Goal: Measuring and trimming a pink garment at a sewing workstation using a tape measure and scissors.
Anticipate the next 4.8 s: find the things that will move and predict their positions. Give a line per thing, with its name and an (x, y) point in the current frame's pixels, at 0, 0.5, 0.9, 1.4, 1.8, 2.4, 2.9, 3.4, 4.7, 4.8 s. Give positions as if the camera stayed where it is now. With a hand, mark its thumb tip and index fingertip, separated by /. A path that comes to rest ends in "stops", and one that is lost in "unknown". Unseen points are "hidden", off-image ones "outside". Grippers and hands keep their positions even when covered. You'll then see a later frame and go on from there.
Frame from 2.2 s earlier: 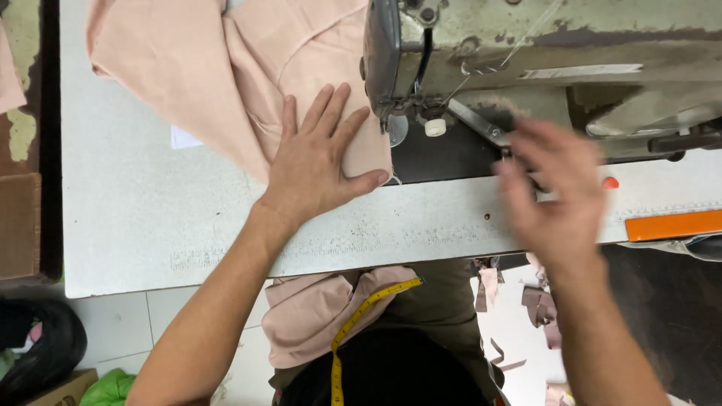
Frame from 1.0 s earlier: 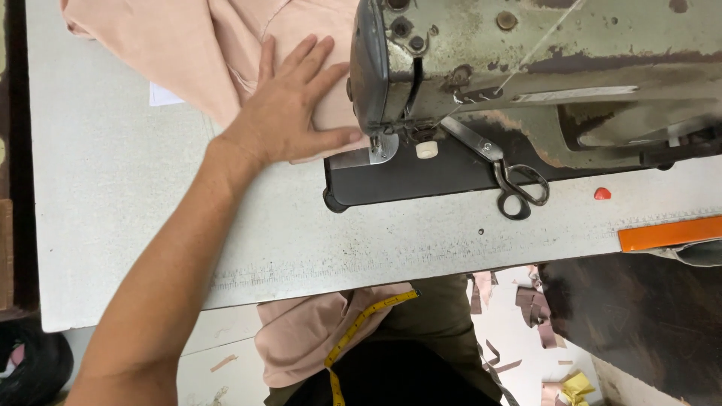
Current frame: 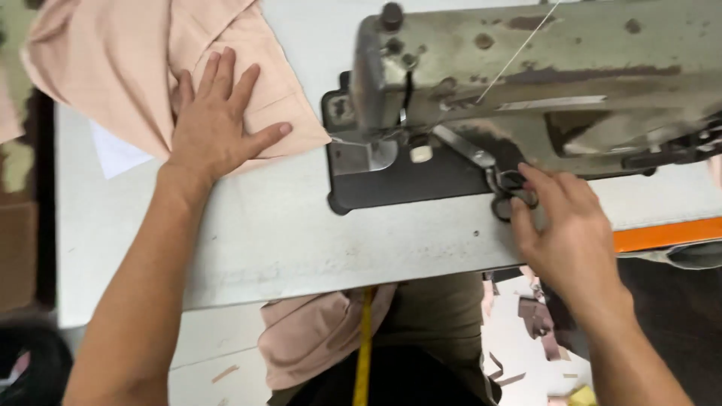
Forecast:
pink garment with white pocket: (169, 79) (123, 143) (128, 149) (130, 168) (146, 198) (123, 236) (118, 238) (131, 234) outside outside
large metal tailor scissors: (487, 167) (394, 269) (351, 243) (387, 259) (400, 280) (383, 295) (348, 295) (492, 197) hidden hidden
left hand: (288, 124)/(255, 63) (256, 174)/(209, 116) (261, 183)/(216, 123) (277, 247)/(248, 171) (281, 179)/(270, 140) (269, 254)/(242, 206) (257, 251)/(240, 208) (247, 229)/(248, 185) outside outside
right hand: (527, 198)/(528, 166) (426, 291)/(400, 263) (355, 279)/(351, 239) (395, 299)/(387, 255) (418, 336)/(403, 287) (399, 343)/(381, 301) (354, 338)/(346, 298) (475, 251)/(490, 212) outside outside

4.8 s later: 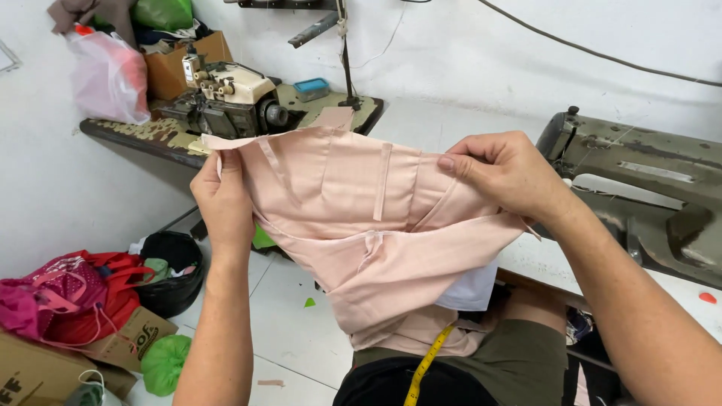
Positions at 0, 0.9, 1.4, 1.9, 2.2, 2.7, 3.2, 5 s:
pink garment with white pocket: (363, 217) (382, 235) (393, 230) (423, 213) (418, 194) (426, 194) (425, 196) hidden
pink garment piece: (412, 336) (412, 336) (412, 336) (412, 336) (412, 336) (412, 336) (412, 336) (407, 308)
left hand: (226, 150)/(244, 150) (280, 173)/(287, 179) (309, 145)/(309, 166) (396, 149)/(393, 149) (464, 217)/(476, 200) (447, 237)/(452, 197) (447, 236)/(454, 196) (458, 331)/(458, 330)
right hand: (441, 161)/(435, 170) (462, 214)/(457, 209) (465, 208)/(465, 215) (447, 232)/(469, 207) (449, 236)/(466, 210) (449, 222)/(467, 210) (465, 204)/(479, 207) unknown

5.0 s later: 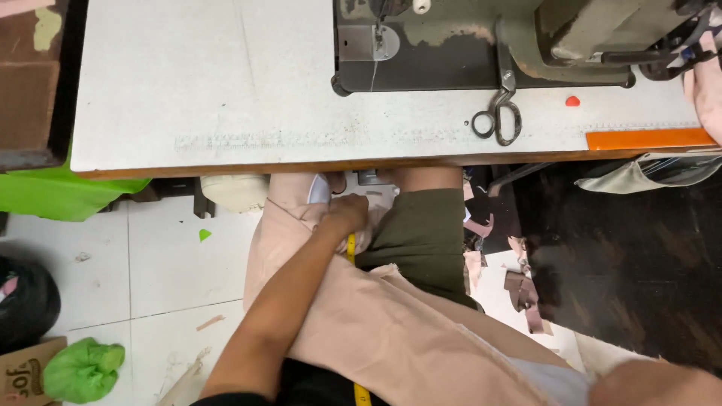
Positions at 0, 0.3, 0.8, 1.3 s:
pink garment with white pocket: hidden (366, 319) (247, 265) (318, 329)
left hand: (358, 219)/(358, 215) (195, 231)/(199, 206) (304, 314)/(296, 298) (304, 285)/(325, 268)

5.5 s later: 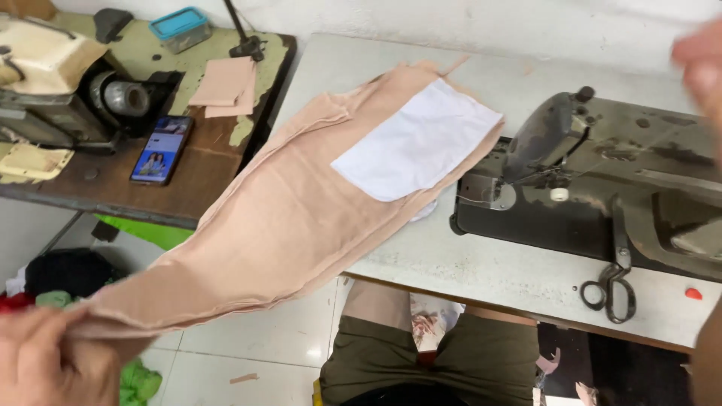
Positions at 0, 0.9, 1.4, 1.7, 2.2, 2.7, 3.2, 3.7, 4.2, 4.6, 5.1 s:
pink garment with white pocket: (316, 203) (376, 155) (349, 169) (345, 161) (384, 189) stops
small black thread snips: hidden hidden hidden hidden (607, 205) (549, 238) (415, 261) (376, 250) (409, 254) (355, 265) (369, 246)
left hand: (75, 320)/(85, 305) (311, 222)/(256, 197) (285, 224)/(240, 211) (260, 108)/(238, 98) (411, 150)/(399, 128) (358, 259)/(360, 258) (377, 257)/(375, 259) (374, 270)/(372, 274) (336, 273)/(317, 269) (332, 269)/(329, 272) (321, 268)/(312, 276)

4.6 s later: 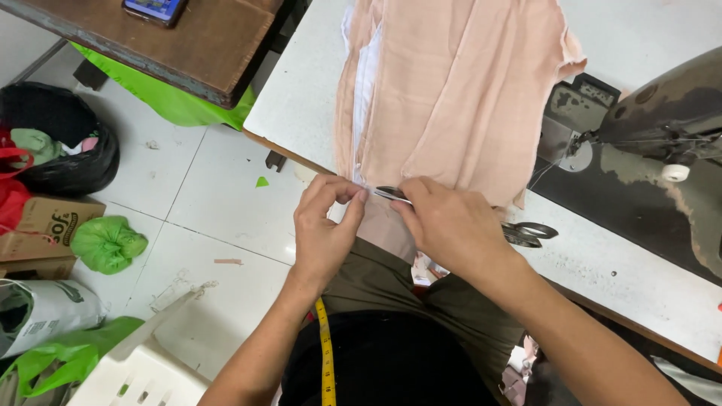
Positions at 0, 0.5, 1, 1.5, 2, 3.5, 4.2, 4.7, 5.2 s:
small black thread snips: (394, 195) (419, 178) (394, 178) (376, 172) (405, 147) (439, 208) (579, 240) (506, 246) (471, 236)
left hand: (366, 192)/(362, 195) (356, 189)/(342, 195) (342, 164)/(346, 164) (347, 162)/(346, 168) (327, 168)/(331, 170) (418, 244)/(416, 247) (495, 257)/(501, 241) (497, 259)/(500, 254) (467, 273)/(474, 270)
right hand: (398, 207)/(406, 195) (408, 189)/(409, 186) (389, 187)/(396, 179) (377, 185)/(387, 177) (394, 161)/(399, 161) (447, 218)/(450, 204) (576, 244)/(563, 245) (498, 257)/(510, 249) (466, 242)/(479, 235)

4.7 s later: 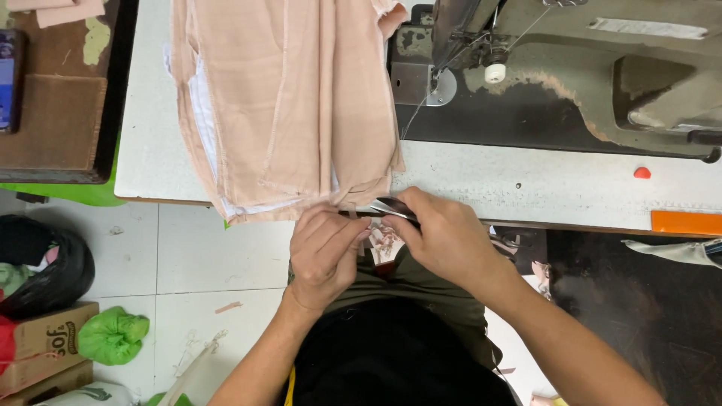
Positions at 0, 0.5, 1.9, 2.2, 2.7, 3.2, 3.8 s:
pink garment with white pocket: (291, 107) (291, 107) (291, 107) (291, 107) (291, 75) (297, 124) (273, 91)
small black thread snips: (394, 208) (348, 213) (513, 178) (515, 128) hidden hidden hidden
left hand: (369, 228)/(370, 222) (341, 253)/(342, 249) (467, 293)/(463, 272) (373, 177)/(366, 145) outside (250, 45)/(222, 17) outside
right hand: (390, 221)/(399, 209) (345, 221)/(356, 209) (504, 183)/(501, 171) (525, 141)/(519, 118) (243, 131)/(231, 87) outside (349, 238)/(338, 233)

